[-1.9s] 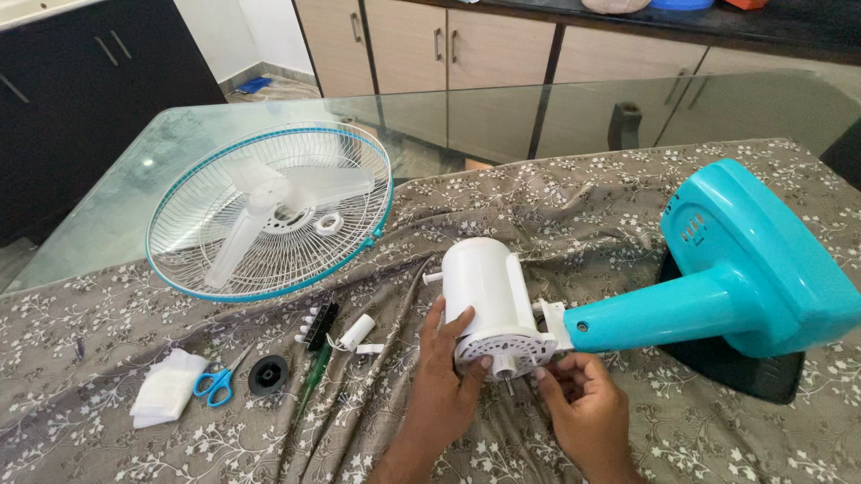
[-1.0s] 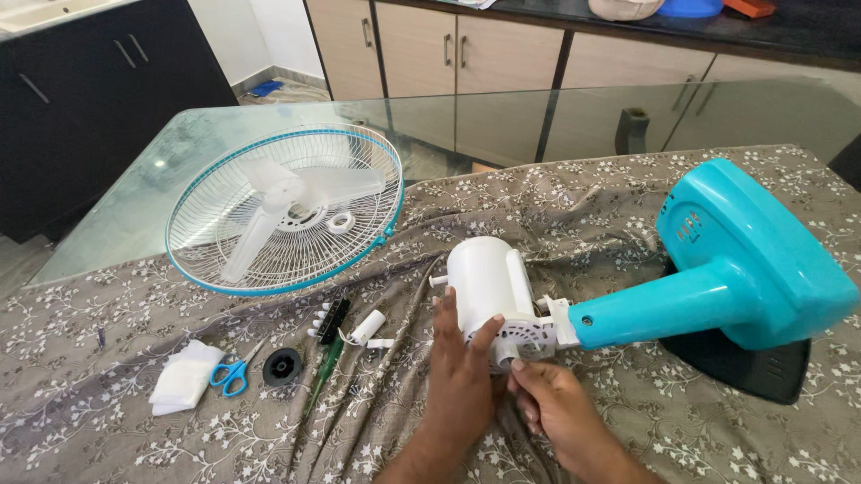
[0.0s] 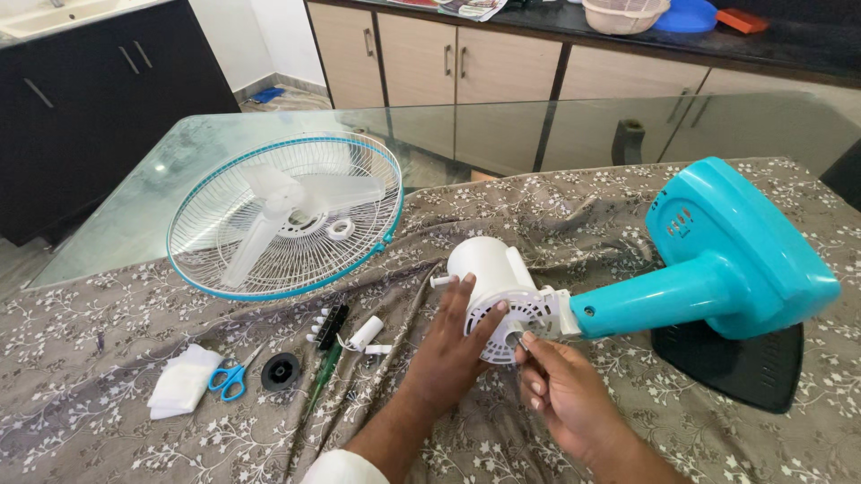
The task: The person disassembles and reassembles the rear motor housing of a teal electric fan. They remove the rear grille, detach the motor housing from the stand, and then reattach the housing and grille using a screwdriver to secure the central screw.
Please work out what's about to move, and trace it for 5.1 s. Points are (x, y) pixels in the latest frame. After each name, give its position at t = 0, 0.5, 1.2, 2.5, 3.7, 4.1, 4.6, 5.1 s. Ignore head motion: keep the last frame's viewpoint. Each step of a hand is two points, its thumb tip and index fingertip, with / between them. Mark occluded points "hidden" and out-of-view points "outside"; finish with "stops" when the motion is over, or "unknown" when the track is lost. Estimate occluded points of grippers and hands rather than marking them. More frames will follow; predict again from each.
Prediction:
teal fan stand with white motor housing: (646, 301) (657, 289) (657, 278) (634, 229) (646, 251) (650, 249) (648, 242) (647, 236)
round white perforated motor cover: (511, 329) (523, 318) (546, 314) (566, 312) (572, 307) (574, 305) (576, 306) (585, 310)
left hand: (503, 363)/(506, 305) (520, 347)/(518, 289) (532, 354)/(527, 283) (593, 371)/(528, 286) (576, 384)/(499, 259) (580, 368)/(531, 261) (587, 365)/(558, 271) (591, 364)/(543, 265)
right hand: (531, 335)/(522, 360) (550, 341)/(529, 358) (621, 305)/(572, 287) (633, 288)/(577, 282) (615, 315)/(627, 272) (604, 314)/(605, 272) (604, 318)/(600, 272) (612, 321)/(594, 267)

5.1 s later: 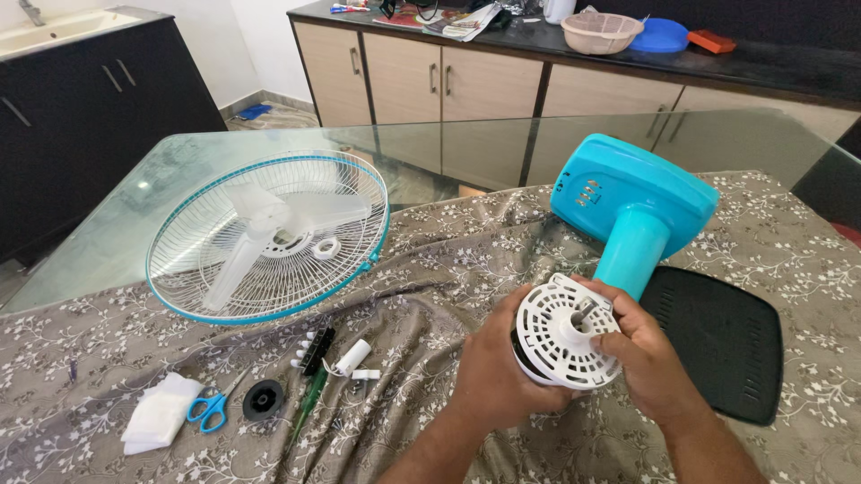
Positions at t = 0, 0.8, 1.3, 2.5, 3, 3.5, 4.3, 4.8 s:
teal fan stand with white motor housing: (628, 257) (627, 255) (625, 253) (627, 252) (633, 255) (635, 256) (638, 260) (645, 273)
round white perforated motor cover: (569, 332) (561, 325) (562, 331) (546, 326) (551, 328) (552, 330) (553, 332) (563, 335)
left hand: (576, 390)/(526, 288) (571, 396)/(495, 277) (608, 403)/(531, 289) (564, 379)/(529, 310) (572, 398)/(510, 286) (576, 392)/(499, 281) (518, 336)/(522, 282) (522, 334)/(536, 283)
right hand: (597, 343)/(578, 287) (568, 338)/(586, 279) (581, 312)/(558, 300) (555, 296)/(554, 305) (561, 292)/(563, 310) (561, 297)/(568, 310) (599, 293)/(583, 297) (611, 337)/(619, 312)

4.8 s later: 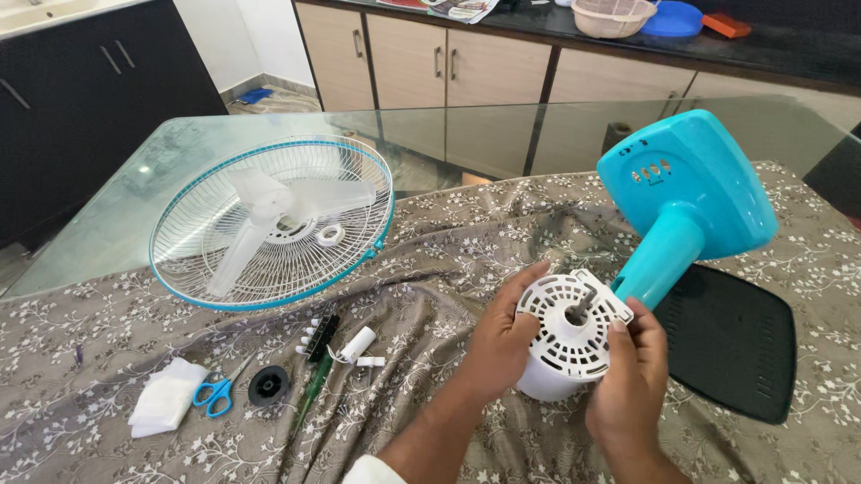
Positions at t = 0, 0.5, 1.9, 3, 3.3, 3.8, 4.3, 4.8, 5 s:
teal fan stand with white motor housing: (655, 263) (637, 256) (639, 246) (640, 245) (639, 245) (624, 260) (618, 250) (604, 248) (602, 250)
round white perforated motor cover: (569, 325) (566, 321) (569, 326) (575, 330) (570, 333) (569, 332) (605, 337) (596, 345) (598, 351)
left hand: (528, 325)/(543, 273) (528, 315)/(553, 274) (543, 300)/(568, 278) (545, 298)/(573, 283) (543, 304)/(570, 274) (533, 309)/(568, 271) (561, 317)/(568, 269) (553, 323)/(576, 286) (557, 328)/(584, 291)
right hand: (618, 328)/(626, 303) (609, 317)/(604, 295) (588, 279)/(578, 272) (605, 260)/(579, 277) (616, 264)/(604, 258) (650, 291)/(662, 294) (638, 299)/(591, 296) (626, 305)/(613, 282) (622, 311)/(597, 299)

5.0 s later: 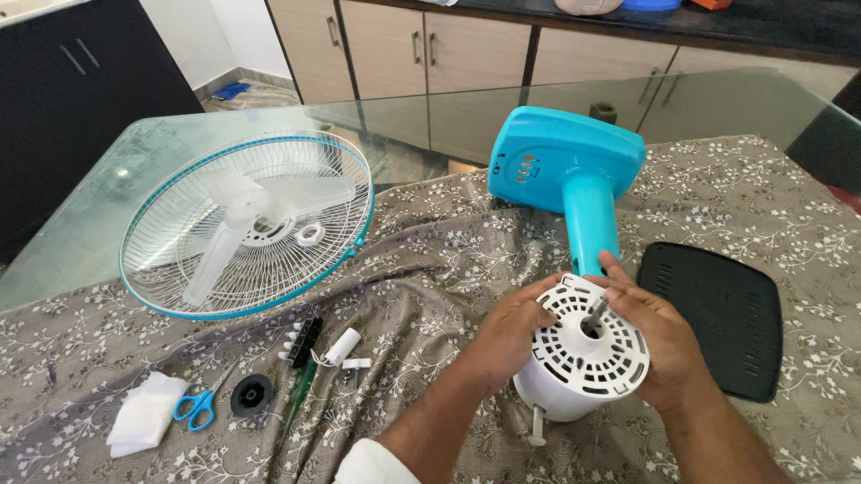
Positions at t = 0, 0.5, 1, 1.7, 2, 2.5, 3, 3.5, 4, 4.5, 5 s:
left hand: (547, 317)/(574, 278) (565, 282)/(583, 292) (546, 332)/(561, 294) (548, 342)/(557, 302) (546, 348)/(557, 304) (584, 373)/(558, 300) (558, 352)/(563, 306) (550, 362)/(554, 298) (547, 362)/(542, 278) (553, 306)/(566, 279) (563, 303)/(576, 277)
right hand: (612, 296)/(587, 284) (612, 297)/(590, 293) (612, 293)/(603, 282) (648, 321)/(623, 296) (615, 357)/(619, 298) (623, 345)/(620, 297) (628, 344)/(626, 299) (632, 342)/(623, 302) (631, 346)/(620, 303) (624, 344)/(616, 299) (623, 344)/(616, 295)

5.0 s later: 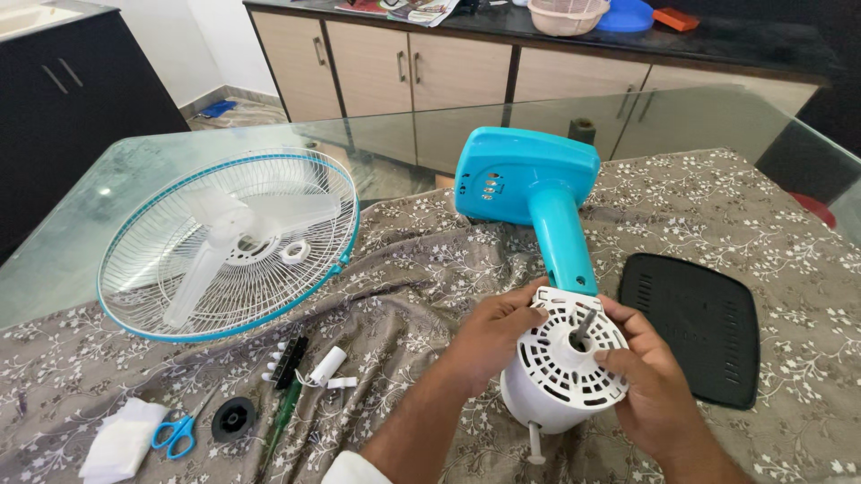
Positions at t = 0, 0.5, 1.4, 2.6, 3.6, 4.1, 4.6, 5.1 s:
teal fan stand with white motor housing: (562, 249) (557, 248) (554, 244) (547, 240) (550, 241) (553, 244) stops
left hand: (541, 317)/(554, 290) (536, 291)/(556, 304) (539, 288)/(547, 302) (543, 294)/(551, 310) (538, 296)/(552, 304) (545, 294)/(548, 303) (528, 297)/(543, 306) (527, 306)/(544, 304)
right hand: (601, 356)/(593, 306) (601, 305)/(578, 299) (614, 293)/(586, 296) (560, 285)/(563, 301) (548, 294)/(544, 302) (554, 291)/(557, 291) (564, 281)/(558, 293) (597, 310)/(582, 296)

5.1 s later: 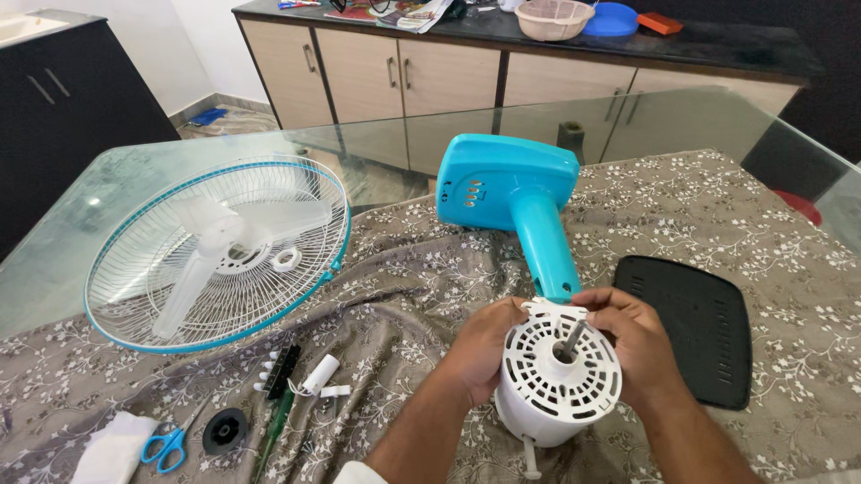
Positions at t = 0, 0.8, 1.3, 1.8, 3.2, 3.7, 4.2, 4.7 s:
teal fan stand with white motor housing: (546, 254) (545, 255) (546, 255) (548, 258) (593, 246) (646, 275) (611, 275) (601, 273)
round white perforated motor cover: (562, 363) (561, 364) (562, 364) (566, 367) (542, 388) (514, 371) (492, 339) (474, 332)
left hand: (522, 313)/(539, 311) (513, 310)/(523, 297) (527, 379)/(517, 310) (528, 373)/(522, 320) (590, 450)/(474, 364) (542, 449)/(463, 321) (485, 404)/(452, 293) (454, 344)/(451, 296)
right hand: (593, 316)/(577, 302) (594, 321)/(580, 311) (603, 376)/(587, 312) (605, 373)/(599, 320) (599, 297)/(562, 272) (660, 280)/(592, 285) (577, 283)/(572, 284) (570, 282)/(562, 273)

